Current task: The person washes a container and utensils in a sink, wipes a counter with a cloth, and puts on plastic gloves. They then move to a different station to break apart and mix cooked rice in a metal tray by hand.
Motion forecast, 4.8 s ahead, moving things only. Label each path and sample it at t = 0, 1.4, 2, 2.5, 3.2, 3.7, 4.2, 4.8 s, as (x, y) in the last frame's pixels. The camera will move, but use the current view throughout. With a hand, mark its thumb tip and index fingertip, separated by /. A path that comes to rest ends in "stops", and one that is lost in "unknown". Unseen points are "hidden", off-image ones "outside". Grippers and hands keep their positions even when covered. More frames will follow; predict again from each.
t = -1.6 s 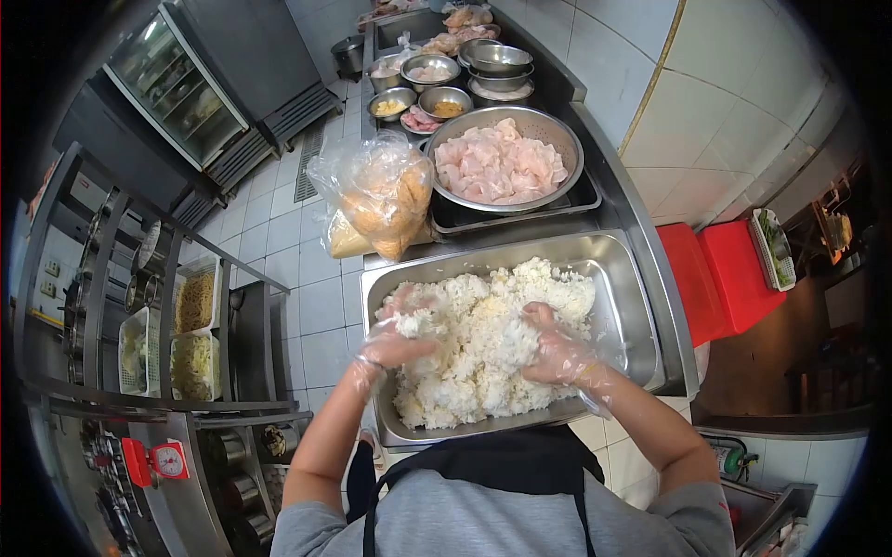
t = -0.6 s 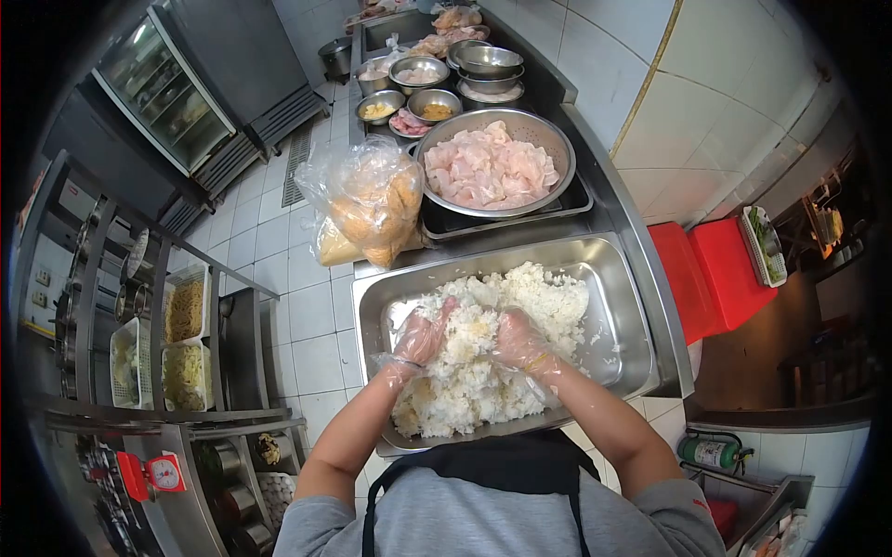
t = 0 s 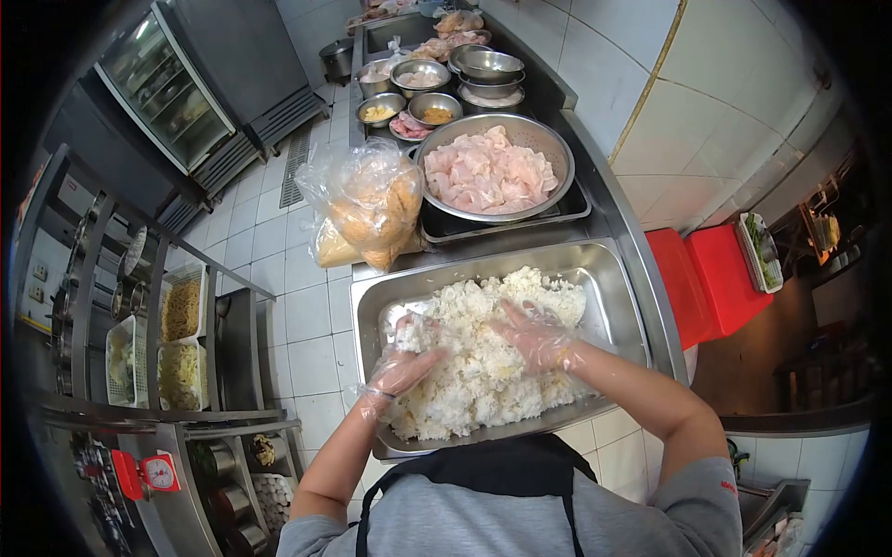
cooked white rice: (481, 355) (484, 356) (502, 352) (498, 352) (474, 362) (474, 357) (486, 356) (483, 357)
left hand: (443, 353)/(431, 319) (458, 340)/(459, 318) (520, 345)/(499, 279) (524, 354)/(509, 274) (451, 328)/(450, 300) (433, 334)/(437, 306) (483, 348)/(479, 290) (509, 348)/(512, 282)
right hand: (525, 368)/(491, 322) (481, 340)/(487, 320) (573, 288)/(568, 296) (507, 325)/(526, 279) (469, 360)/(471, 322) (502, 393)/(503, 322) (514, 322)/(515, 281) (530, 299)/(534, 310)

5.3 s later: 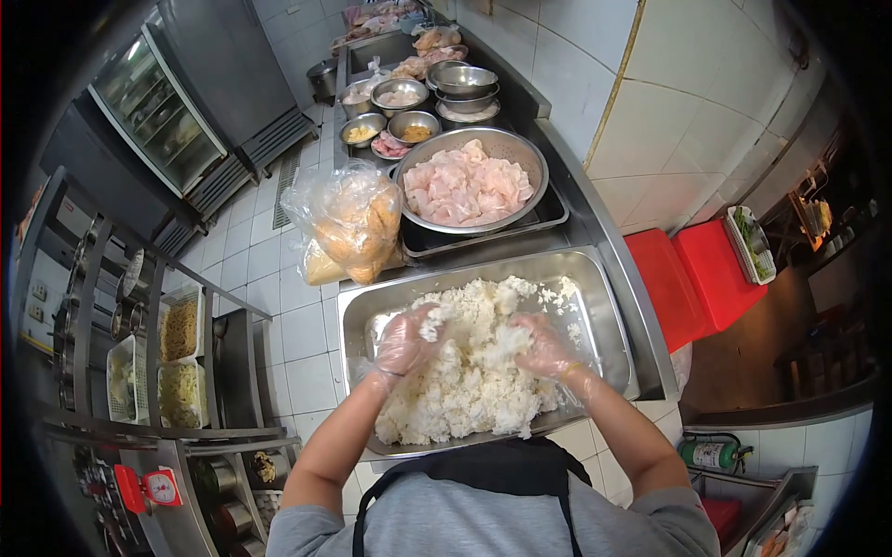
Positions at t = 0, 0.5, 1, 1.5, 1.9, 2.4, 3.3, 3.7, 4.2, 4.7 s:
cooked white rice: (467, 368) (458, 362) (461, 359) (462, 367) (460, 355) (460, 354) (468, 359) (459, 356) (459, 354) (451, 359)
left hand: (440, 329)/(435, 310) (422, 333)/(415, 304) (461, 325)/(452, 294) (446, 334)/(450, 324) (425, 439)/(424, 370) (445, 396)/(459, 346) (455, 408)/(473, 355) (518, 417)/(535, 387) (503, 334)/(499, 291) (439, 303)/(439, 294)
right hand: (509, 360)/(509, 320) (466, 359)/(461, 293) (461, 340)/(468, 293) (476, 331)/(481, 315) (512, 435)/(486, 371) (473, 401)/(461, 366) (557, 336)/(559, 345) (522, 349)/(510, 350) (507, 310)/(504, 291) (455, 322)/(449, 299)

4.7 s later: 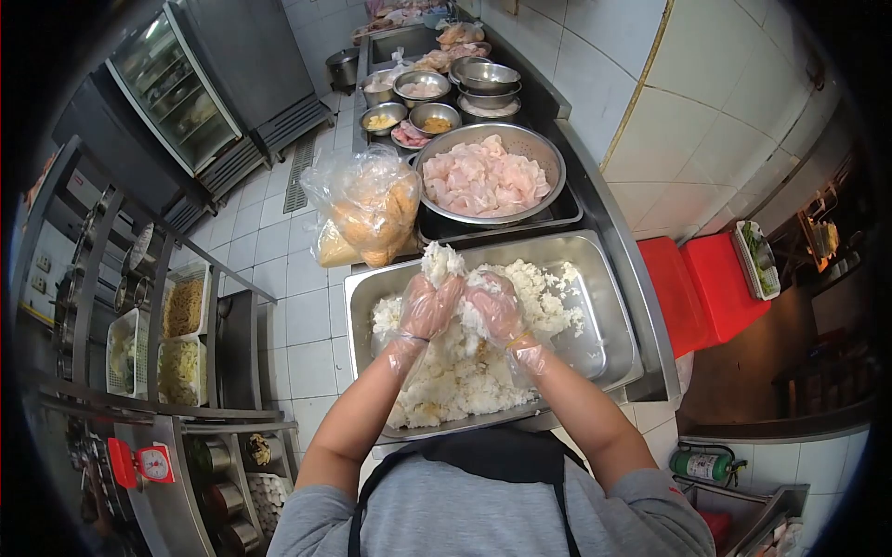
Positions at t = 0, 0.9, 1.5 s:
left hand: (455, 289)/(455, 280) (482, 407)/(495, 347) (494, 347)/(479, 298)
right hand: (468, 309)/(464, 286) (503, 381)/(514, 326) (485, 345)/(480, 324)

